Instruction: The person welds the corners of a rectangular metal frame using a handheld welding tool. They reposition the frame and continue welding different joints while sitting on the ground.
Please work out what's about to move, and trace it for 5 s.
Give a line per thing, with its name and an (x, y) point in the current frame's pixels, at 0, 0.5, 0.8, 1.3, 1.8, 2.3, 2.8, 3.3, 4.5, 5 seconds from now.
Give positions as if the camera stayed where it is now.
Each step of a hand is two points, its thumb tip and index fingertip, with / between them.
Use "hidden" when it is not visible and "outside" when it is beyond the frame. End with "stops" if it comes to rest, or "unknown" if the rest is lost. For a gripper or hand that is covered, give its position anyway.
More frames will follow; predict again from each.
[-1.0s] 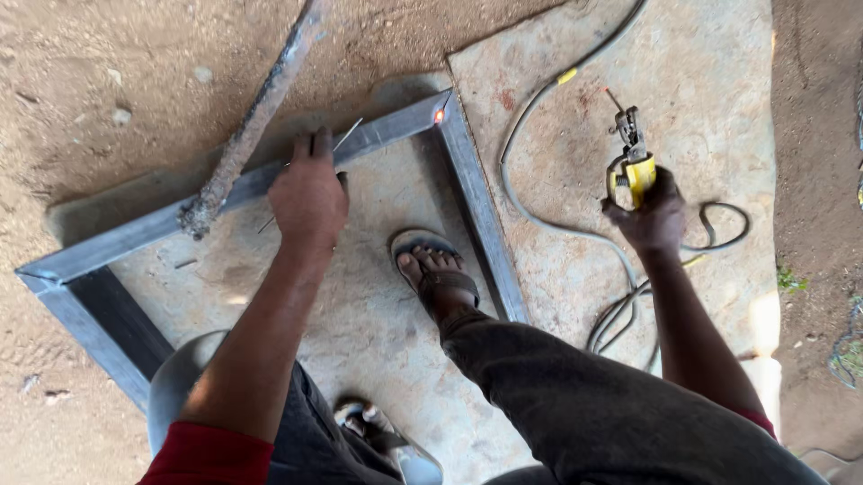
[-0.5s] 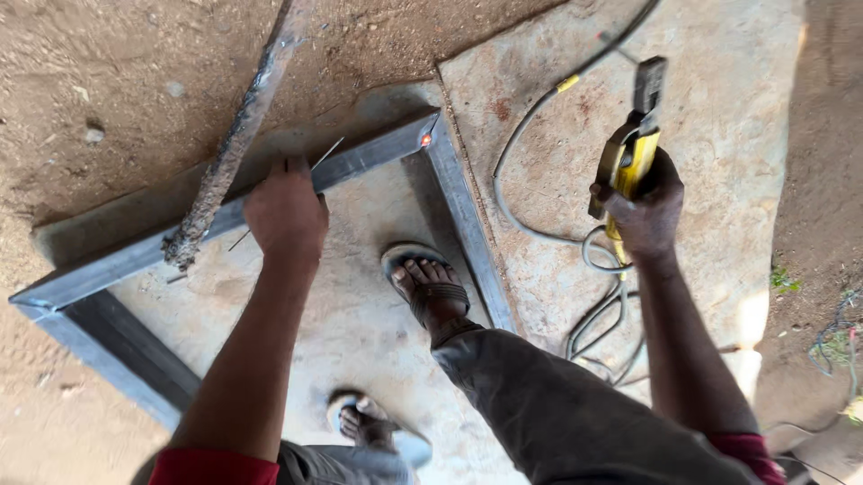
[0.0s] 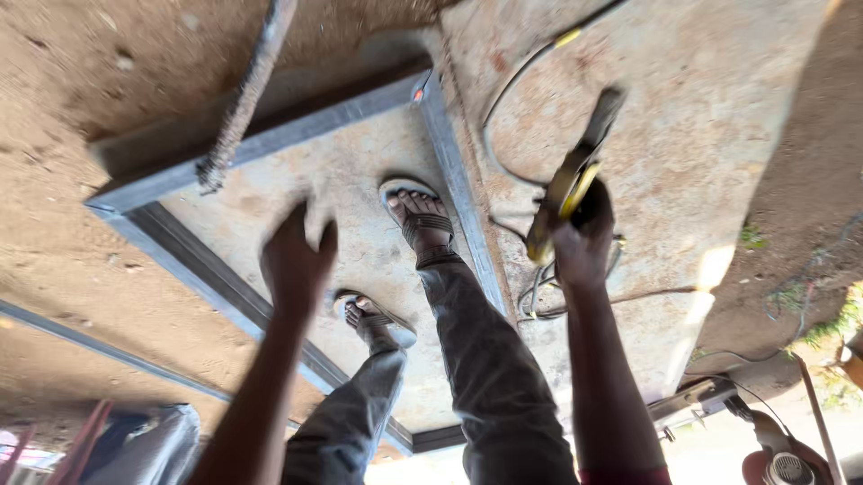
yellow welding electrode holder: (573, 182) (687, 187) (562, 69) (523, 76) (529, 77) (525, 84) (524, 80) (523, 82) (777, 21) outside
thin spare welding rod: hidden hidden hidden (520, 159) (523, 146) (522, 157) (520, 152) (519, 162) (367, 323) (259, 303)
left hand: (333, 219)/(305, 191) (420, 277)/(438, 267) (469, 220)/(482, 213) (555, 151)/(528, 130) (556, 139)/(528, 123) (552, 150)/(527, 134) (547, 147)/(525, 131) (542, 161)/(546, 186) (377, 332)/(396, 300) outside/(142, 463)
right hand: (548, 213)/(565, 179) (659, 231)/(692, 168) (553, 126)/(565, 83) (527, 117)/(534, 72) (529, 116)/(531, 91) (527, 120)/(530, 97) (525, 115)/(530, 89) (526, 119)/(529, 92) (737, 118)/outside (63, 104)/outside

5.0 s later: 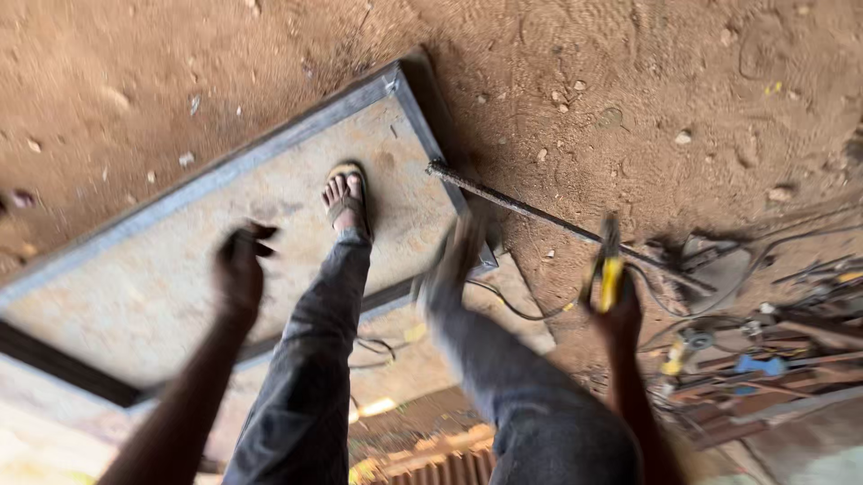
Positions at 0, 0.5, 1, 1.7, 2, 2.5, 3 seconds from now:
yellow welding electrode holder: (610, 269) (531, 40) (464, 49) (458, 47) (456, 44) (457, 49) (644, 43)
thin spare welding rod: (446, 279) (428, 217) (409, 148) (411, 142) (411, 142) (412, 143) (373, 137)
left hand: (248, 226)/(268, 225) (329, 146)/(354, 148) (417, 143)/(437, 149) (416, 139)/(438, 152) (417, 139)/(440, 150) (419, 141)/(442, 152) (382, 137)/(401, 140)
right hand: (583, 289)/(606, 268) (547, 83)/(542, 15) (468, 72)/(468, 31) (462, 69)/(461, 36) (460, 68)/(460, 34) (462, 74)/(463, 39) (622, 64)/(633, 54)

